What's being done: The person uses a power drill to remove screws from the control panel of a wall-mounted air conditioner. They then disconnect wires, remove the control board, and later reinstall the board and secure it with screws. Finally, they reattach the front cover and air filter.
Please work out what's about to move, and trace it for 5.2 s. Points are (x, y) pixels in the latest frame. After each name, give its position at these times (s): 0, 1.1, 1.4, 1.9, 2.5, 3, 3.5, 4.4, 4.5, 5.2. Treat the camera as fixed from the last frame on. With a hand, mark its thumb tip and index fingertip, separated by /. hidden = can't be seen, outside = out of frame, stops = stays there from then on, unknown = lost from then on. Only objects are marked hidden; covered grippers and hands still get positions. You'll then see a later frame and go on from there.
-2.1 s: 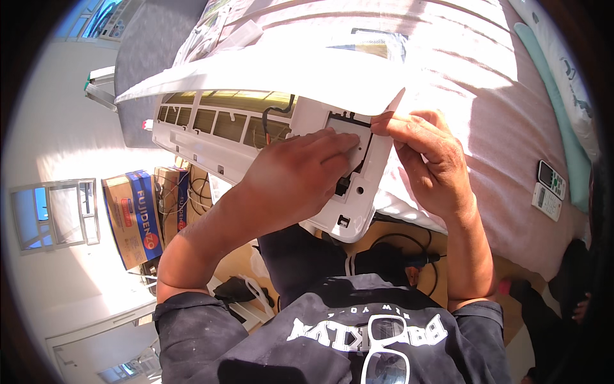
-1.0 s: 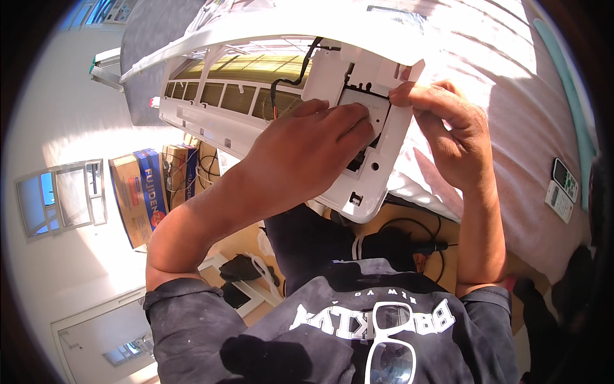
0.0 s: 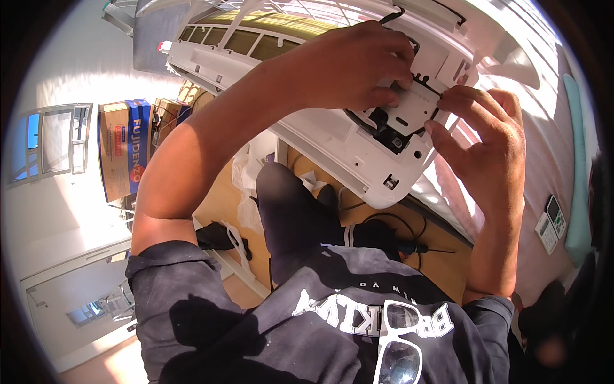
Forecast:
left hand: (395, 98)/(402, 81) (378, 105)/(398, 82) (373, 108)/(411, 86) (375, 128)/(399, 106) (390, 129)/(401, 111) (385, 132)/(403, 120) (384, 137)/(419, 131) (380, 105)/(391, 82) (380, 105)/(391, 84) (377, 99)/(393, 88)
right hand: (437, 122)/(444, 101) (460, 126)/(468, 108) (456, 142)/(467, 129) (449, 139)/(455, 131) (451, 145)/(457, 138) (450, 145)/(456, 136) (445, 137)/(450, 133) (426, 136)/(417, 97) (426, 134)/(418, 97) (424, 144)/(428, 116)

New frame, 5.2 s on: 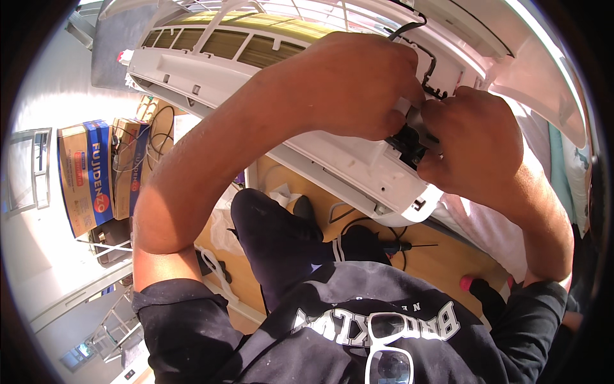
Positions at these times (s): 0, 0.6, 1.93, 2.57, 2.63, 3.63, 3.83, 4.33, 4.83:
small gray metal cover plate: (417, 123) (420, 115) (434, 139) hidden hidden (431, 126) (429, 126) (428, 125) (419, 112)
left hand: (393, 114)/(408, 102) (395, 125)/(407, 109) (404, 120)/(430, 108) (416, 121)/(416, 109) (418, 118)/(416, 105) (405, 114)/(436, 92) (393, 117)/(419, 95) (395, 122)/(404, 111) (389, 115)/(397, 106)
right hand: (439, 159)/(442, 131) (429, 158)/(431, 136) (462, 182)/(454, 155) (465, 151)/(460, 120) (457, 155)/(453, 118) (455, 165)/(454, 141) (456, 162)/(453, 136) (434, 174)/(449, 141) (422, 150)/(433, 121)

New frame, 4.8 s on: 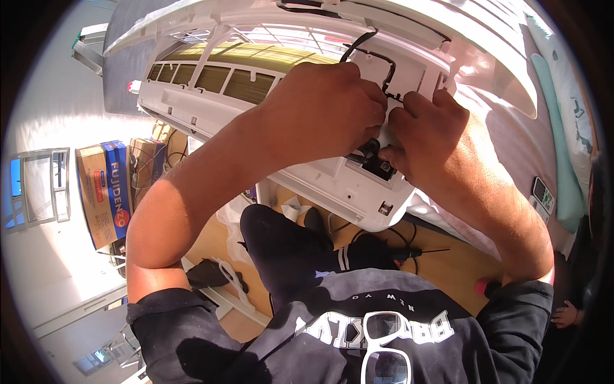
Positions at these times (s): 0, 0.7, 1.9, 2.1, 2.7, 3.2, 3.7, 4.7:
blue cordless power drill: (403, 253) (403, 253) (403, 253) (403, 253) (403, 253) (402, 250) (434, 284) (392, 260)
left hand: (359, 128)/(367, 118) (367, 128)/(366, 115) (363, 114)/(350, 108) (325, 148)/(312, 112) (289, 229)/(286, 220) (275, 258)/(257, 236) (238, 230)/(241, 229) (260, 191)/(261, 187)
right hand: (396, 157)/(403, 128) (396, 140)/(404, 131) (388, 124)/(404, 120) (401, 130)/(404, 124) (466, 276)/(454, 263) (394, 262)/(405, 259) (421, 303)/(430, 292) (382, 273)/(385, 265)

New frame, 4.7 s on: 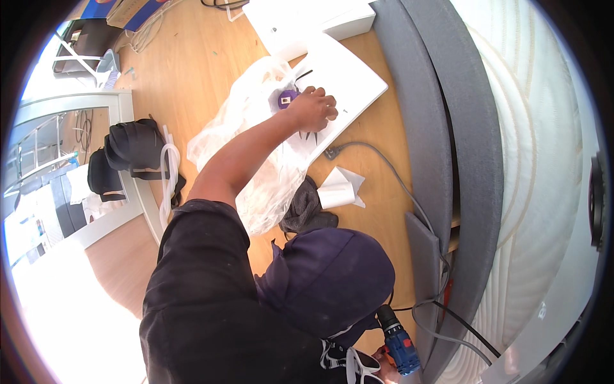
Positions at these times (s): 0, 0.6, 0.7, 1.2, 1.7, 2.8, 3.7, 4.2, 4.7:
blue cordless power drill: (399, 346) (391, 366) (388, 383) hidden hidden hidden hidden hidden hidden
left hand: (325, 118)/(330, 114) (337, 100)/(334, 97) (327, 90)/(326, 82) outside unknown
right hand: (380, 348)/(384, 340) (365, 370)/(366, 369) (364, 383)/(366, 381) unknown

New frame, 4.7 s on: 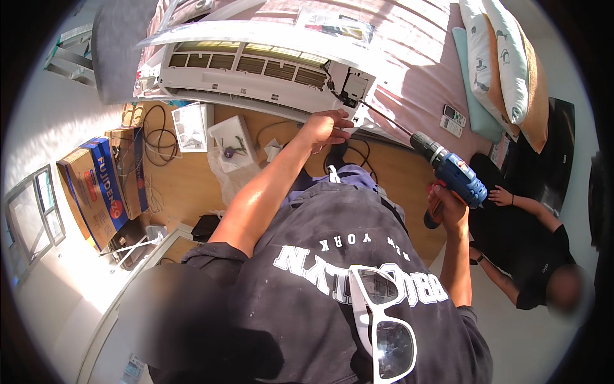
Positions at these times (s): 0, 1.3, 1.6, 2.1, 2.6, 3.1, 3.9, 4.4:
blue cordless power drill: (455, 176) (397, 97) (394, 93) (447, 190) (447, 229) (415, 192) (243, 160) (241, 162)
left hand: (339, 113)/(345, 116) (315, 121)/(318, 123) (278, 130)/(281, 133) (338, 120)/(343, 113) (355, 100)/(350, 87) (373, 96)/(371, 90) (309, 226)/(303, 223) (308, 225)/(304, 222)
right hand: (437, 188)/(434, 175) (407, 118)/(411, 106) (407, 112)/(410, 100) (435, 204)/(439, 197) (434, 242)/(435, 238) (415, 210)/(414, 205) (257, 157)/(242, 153) (256, 167)/(246, 161)

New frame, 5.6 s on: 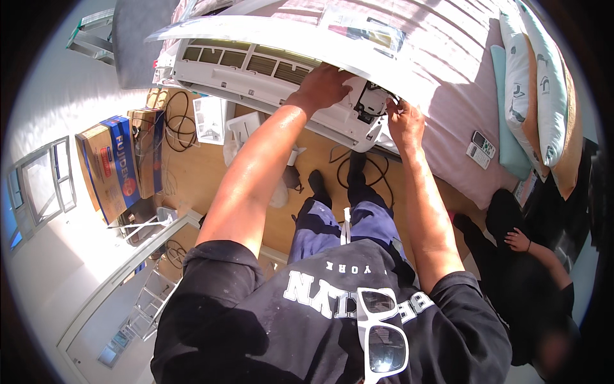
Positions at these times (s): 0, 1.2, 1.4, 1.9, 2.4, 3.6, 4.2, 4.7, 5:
left hand: (352, 89)/(351, 77) (362, 78)/(366, 65) (371, 77)/(372, 62) (365, 88)/(365, 71) (363, 94)/(366, 80) (358, 94)/(364, 84) (368, 111)/(372, 94) (376, 109)/(380, 96) (384, 102)/(383, 95)
right hand: (388, 102)/(392, 96) (373, 103)/(375, 100) (375, 93)/(375, 88) (364, 108)/(364, 102) (365, 113)/(361, 107) (380, 89)/(386, 76) (382, 87)/(382, 76) (389, 85)/(390, 78) (392, 83)/(393, 78)

